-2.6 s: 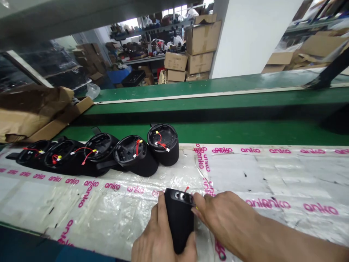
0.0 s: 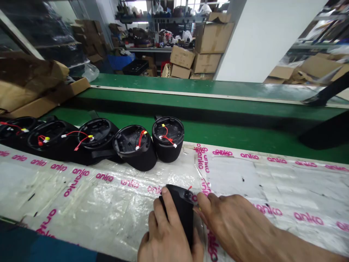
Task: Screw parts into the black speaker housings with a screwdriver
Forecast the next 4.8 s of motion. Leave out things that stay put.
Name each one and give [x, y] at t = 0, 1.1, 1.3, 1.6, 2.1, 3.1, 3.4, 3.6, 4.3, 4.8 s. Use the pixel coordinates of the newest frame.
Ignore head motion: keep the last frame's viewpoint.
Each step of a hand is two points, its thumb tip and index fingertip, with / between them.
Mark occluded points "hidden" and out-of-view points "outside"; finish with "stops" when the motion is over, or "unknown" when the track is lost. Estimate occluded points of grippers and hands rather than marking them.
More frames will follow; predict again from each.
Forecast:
black speaker housing: [180, 215] [178, 214] [175, 211] [172, 221] [144, 238] [117, 253] [124, 244] [125, 238] [129, 235] [126, 243]
yellow and black hand tool: [197, 206] [196, 204] [209, 199] [194, 201] [169, 220] [147, 220] [149, 219] [150, 220] [146, 215] [144, 223]
left hand: [184, 225]/[162, 190] [179, 226]/[163, 186] [177, 225]/[159, 185] [176, 219]/[155, 187] [158, 247]/[135, 197] [117, 237]/[75, 202] [130, 223]/[86, 195] [126, 216]/[84, 195] [131, 216]/[90, 198] [117, 228]/[87, 195]
right hand: [213, 217]/[199, 209] [193, 209]/[195, 209] [203, 202]/[197, 199] [191, 206]/[190, 206] [165, 230]/[159, 221] [150, 225]/[151, 229] [151, 224]/[153, 230] [153, 222]/[154, 229] [171, 215]/[154, 222] [153, 220]/[151, 230]

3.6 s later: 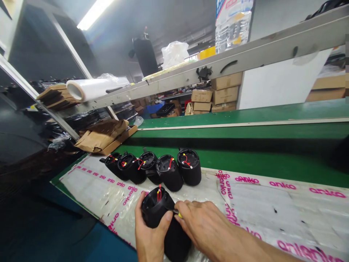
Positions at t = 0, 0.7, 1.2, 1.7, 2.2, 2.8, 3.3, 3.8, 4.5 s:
black speaker housing: [165, 223] [167, 221] [166, 223] [165, 226] [171, 236] [173, 241] [174, 240] [176, 236] [174, 234]
yellow and black hand tool: [179, 215] [177, 211] [176, 216] [177, 221] [188, 218] [182, 218] [184, 217] [185, 217] [187, 213]
left hand: [166, 205]/[144, 193] [168, 207]/[147, 194] [163, 206]/[146, 192] [159, 209]/[145, 195] [153, 205]/[154, 196] [159, 208]/[157, 196] [162, 207]/[160, 196] [167, 210]/[164, 194] [159, 205]/[167, 192]
right hand: [181, 218]/[182, 220] [194, 218]/[182, 217] [182, 217]/[180, 219] [175, 219]/[176, 217] [189, 220]/[191, 221] [186, 218]/[186, 219] [197, 216]/[190, 217] [197, 215]/[193, 216] [184, 219]/[190, 214]

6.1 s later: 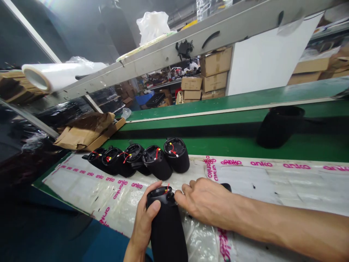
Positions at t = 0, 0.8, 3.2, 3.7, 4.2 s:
black speaker housing: [166, 226] [162, 228] hidden hidden [102, 177]
black speaker housing: [279, 127] [279, 127] [279, 127] [254, 119] hidden
yellow and black hand tool: [178, 205] [187, 194] [200, 181] [251, 116] [243, 178]
left hand: [158, 199]/[159, 184] [147, 198]/[162, 184] unknown
right hand: [190, 198]/[184, 200] [183, 200]/[183, 197] [203, 177]/[202, 175] [252, 121]/[250, 119] [225, 183]/[222, 178]

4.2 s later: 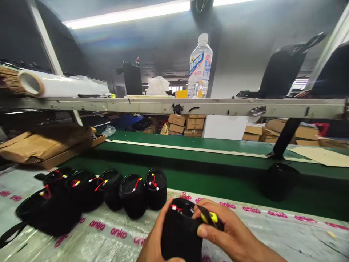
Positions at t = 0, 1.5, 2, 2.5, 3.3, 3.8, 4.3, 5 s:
black speaker housing: [182, 231] [167, 241] [168, 256] outside outside [159, 260] [163, 252] [167, 259]
yellow and black hand tool: [212, 217] [184, 249] [187, 235] outside outside outside outside [187, 261]
right hand: [198, 222]/[196, 217] [205, 250]/[196, 257] [182, 246]/[187, 243] outside [197, 259]/outside [196, 256]/[191, 258] [201, 257]/[192, 256] [193, 255]/[191, 256]

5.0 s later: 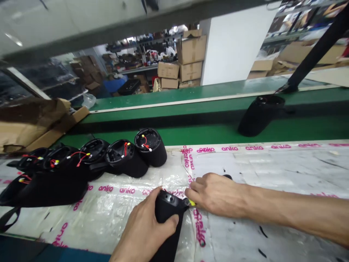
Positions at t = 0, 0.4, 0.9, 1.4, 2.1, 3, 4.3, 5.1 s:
black speaker housing: [167, 227] [169, 220] [173, 218] [163, 210] [158, 216] [160, 212] [152, 214] [154, 213]
yellow and black hand tool: [191, 202] [198, 192] [196, 192] [188, 178] [180, 200] [183, 196] [179, 188] [173, 199]
left hand: [171, 211]/[161, 186] [176, 205]/[159, 181] [177, 210]/[171, 186] [169, 208]/[150, 174] [166, 206]/[142, 176] [169, 202]/[147, 172] [153, 202]/[134, 174] [155, 197]/[130, 182]
right hand: [197, 197]/[195, 197] [193, 194]/[188, 182] [192, 197]/[190, 197] [179, 185]/[173, 184] [196, 194]/[183, 199] [201, 188]/[189, 190] [176, 192]/[174, 186] [180, 202]/[177, 205]

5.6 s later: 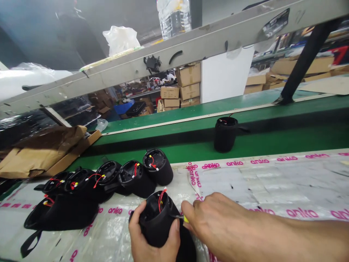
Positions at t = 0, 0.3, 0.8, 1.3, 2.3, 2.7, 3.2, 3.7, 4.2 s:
black speaker housing: [166, 228] [164, 229] [161, 239] [162, 240] [162, 241] [153, 256] [156, 253] [156, 253] [158, 250]
yellow and black hand tool: [185, 218] [178, 216] [176, 224] [176, 224] [177, 225] [167, 238] [172, 238] [173, 240] [176, 238]
left hand: [171, 214]/[144, 203] [161, 212]/[140, 202] [153, 222]/[134, 207] [157, 221]/[137, 207] [158, 223]/[131, 214] [144, 237]/[122, 222] [152, 236]/[128, 220] [152, 236]/[128, 220] [157, 232]/[131, 219]
right hand: [214, 227]/[204, 234] [185, 222]/[184, 221] [177, 231]/[180, 229] [177, 232]/[179, 231] [182, 235]/[181, 232] [169, 248]/[170, 245] [176, 244]/[174, 243] [177, 248]/[177, 246] [196, 245]/[182, 240]

